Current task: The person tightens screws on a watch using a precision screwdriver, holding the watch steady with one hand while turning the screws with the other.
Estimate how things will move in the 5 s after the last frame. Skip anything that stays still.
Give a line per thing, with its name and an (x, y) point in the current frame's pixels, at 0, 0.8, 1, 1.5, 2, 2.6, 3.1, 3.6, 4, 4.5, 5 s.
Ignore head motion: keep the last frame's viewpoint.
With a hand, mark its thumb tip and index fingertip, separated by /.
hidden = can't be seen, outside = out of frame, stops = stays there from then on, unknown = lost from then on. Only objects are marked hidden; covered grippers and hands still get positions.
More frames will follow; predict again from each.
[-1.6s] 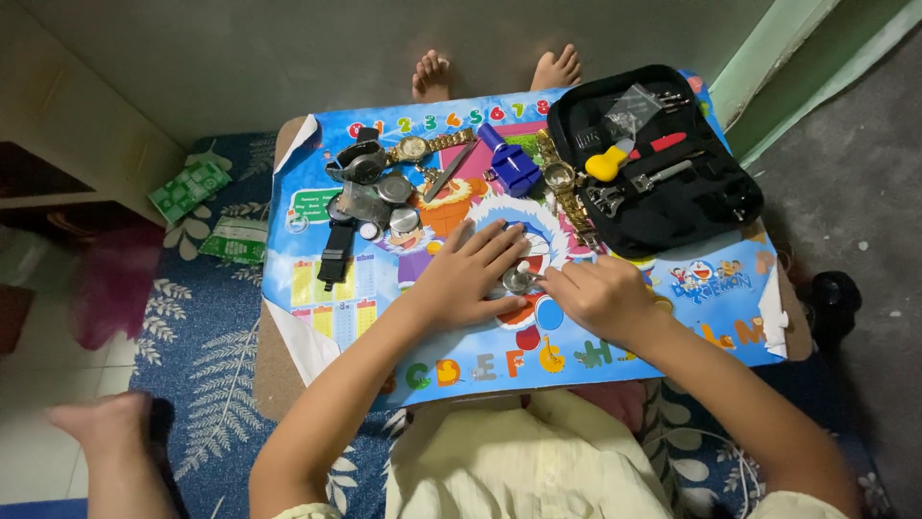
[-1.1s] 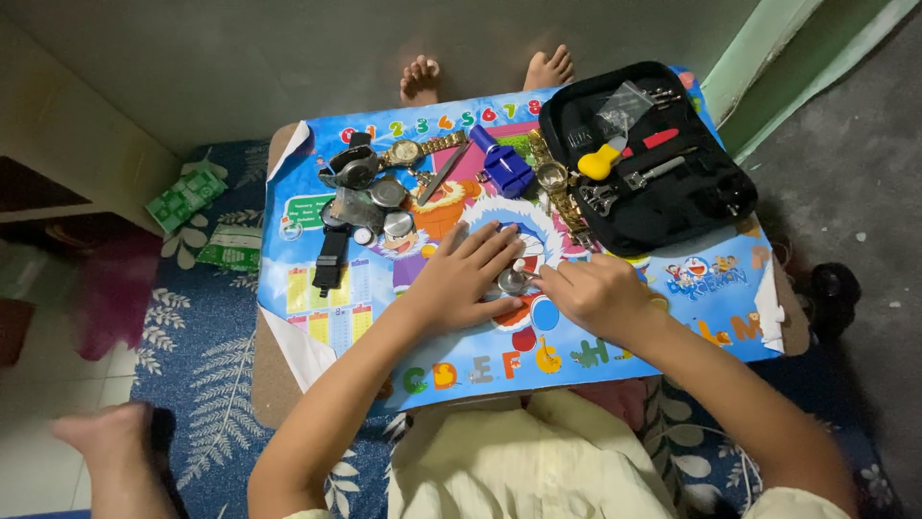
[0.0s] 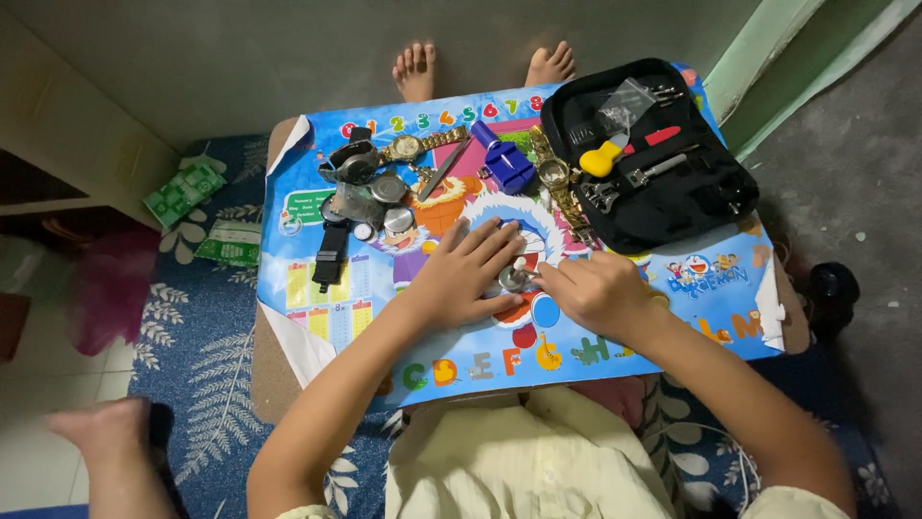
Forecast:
left hand: (522, 302)/(521, 242) (522, 298)/(522, 236) (519, 298)/(516, 241) (514, 293)/(514, 261) (510, 293)/(511, 267) stops

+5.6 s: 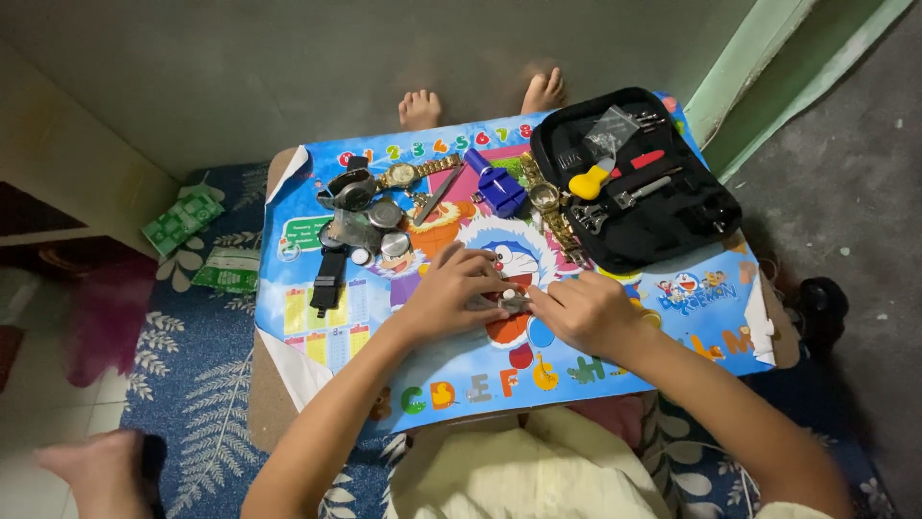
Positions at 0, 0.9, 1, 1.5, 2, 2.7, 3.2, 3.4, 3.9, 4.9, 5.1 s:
right hand: (528, 295)/(523, 279) (527, 296)/(525, 280) (528, 298)/(525, 282) (526, 292)/(538, 292) (526, 295)/(532, 286) (523, 293)/(533, 285) (525, 298)/(526, 284) (525, 299)/(525, 284) (525, 297)/(524, 287) (528, 291)/(531, 280) (528, 292)/(527, 279)

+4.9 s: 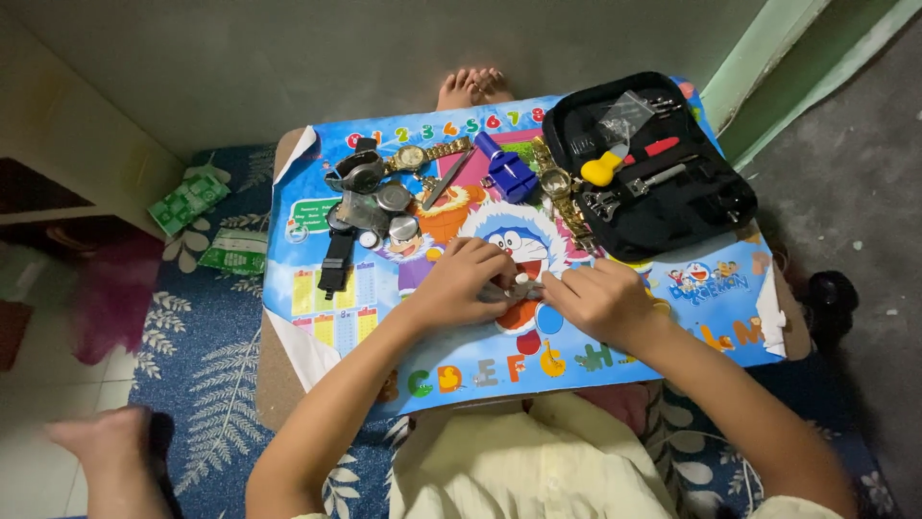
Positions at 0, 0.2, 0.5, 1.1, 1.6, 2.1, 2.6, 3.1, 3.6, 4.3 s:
left hand: (511, 306)/(507, 287) (512, 306)/(505, 288) (518, 305)/(518, 274) (517, 305)/(521, 265) (512, 309)/(512, 266) (515, 306)/(515, 276) (516, 304)/(516, 277) (517, 305)/(519, 276) (514, 312)/(524, 279) (518, 300)/(522, 286)

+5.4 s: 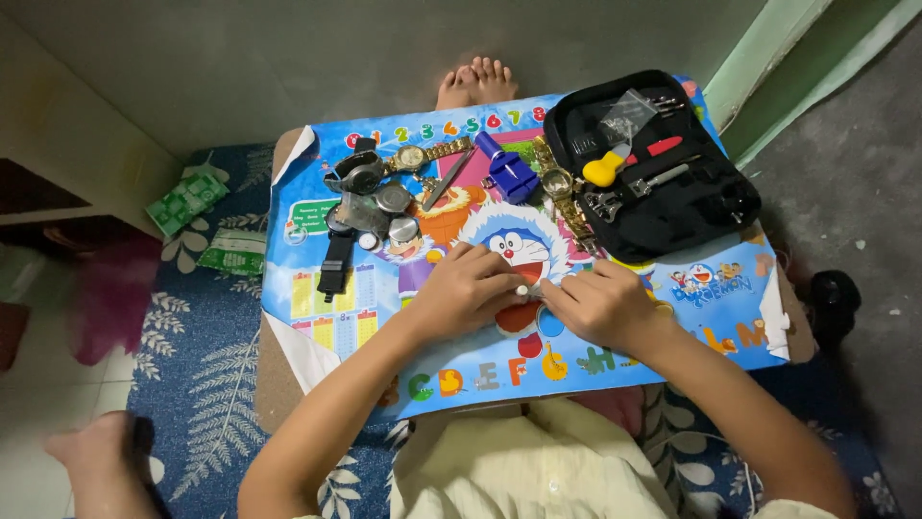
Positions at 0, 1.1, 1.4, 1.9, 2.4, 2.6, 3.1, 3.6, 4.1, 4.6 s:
left hand: (519, 295)/(522, 284) (519, 293)/(515, 284) (520, 296)/(516, 286) (521, 295)/(514, 288) (524, 295)/(514, 289) (523, 296)/(513, 290) (524, 298)/(514, 291) (516, 299)/(516, 290) (527, 307)/(526, 276) (529, 316)/(532, 253)

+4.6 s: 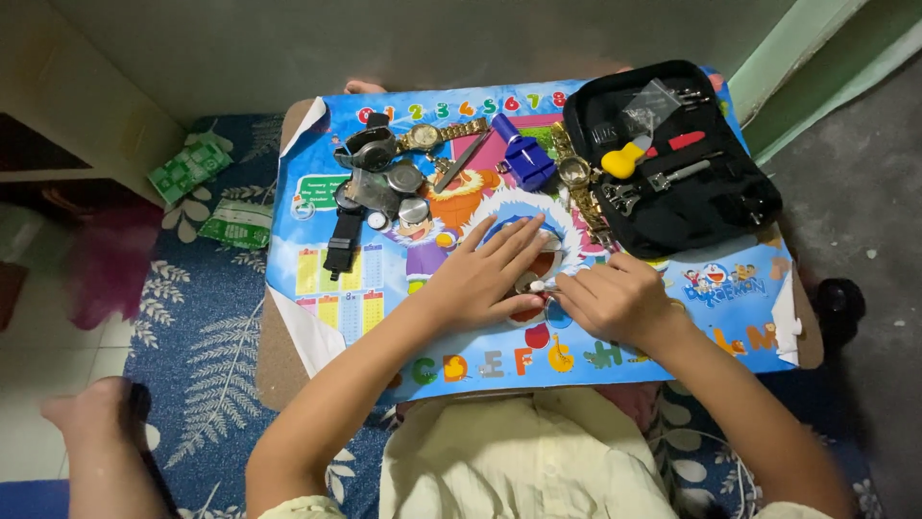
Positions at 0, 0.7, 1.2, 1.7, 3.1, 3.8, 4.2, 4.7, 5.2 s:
small silver watch case: (529, 284) (526, 284) (530, 281) (525, 277) (522, 272) stops
thin metal precision screwdriver: (553, 288) (559, 281) (559, 279) (551, 278) (548, 266) stops
left hand: (542, 304)/(547, 240) (540, 321)/(535, 240) (539, 301)/(535, 238) (537, 300)/(529, 268) (529, 291)/(501, 267) (515, 295)/(493, 283) (516, 289)/(497, 276) (519, 292)/(508, 268) (522, 291)/(519, 261)
right hand: (549, 280)/(562, 277) (559, 275)/(574, 272) (557, 274)/(573, 271) (545, 276)/(569, 273) (548, 263)/(555, 254) (548, 266)/(551, 252) (553, 266)/(539, 255) stops

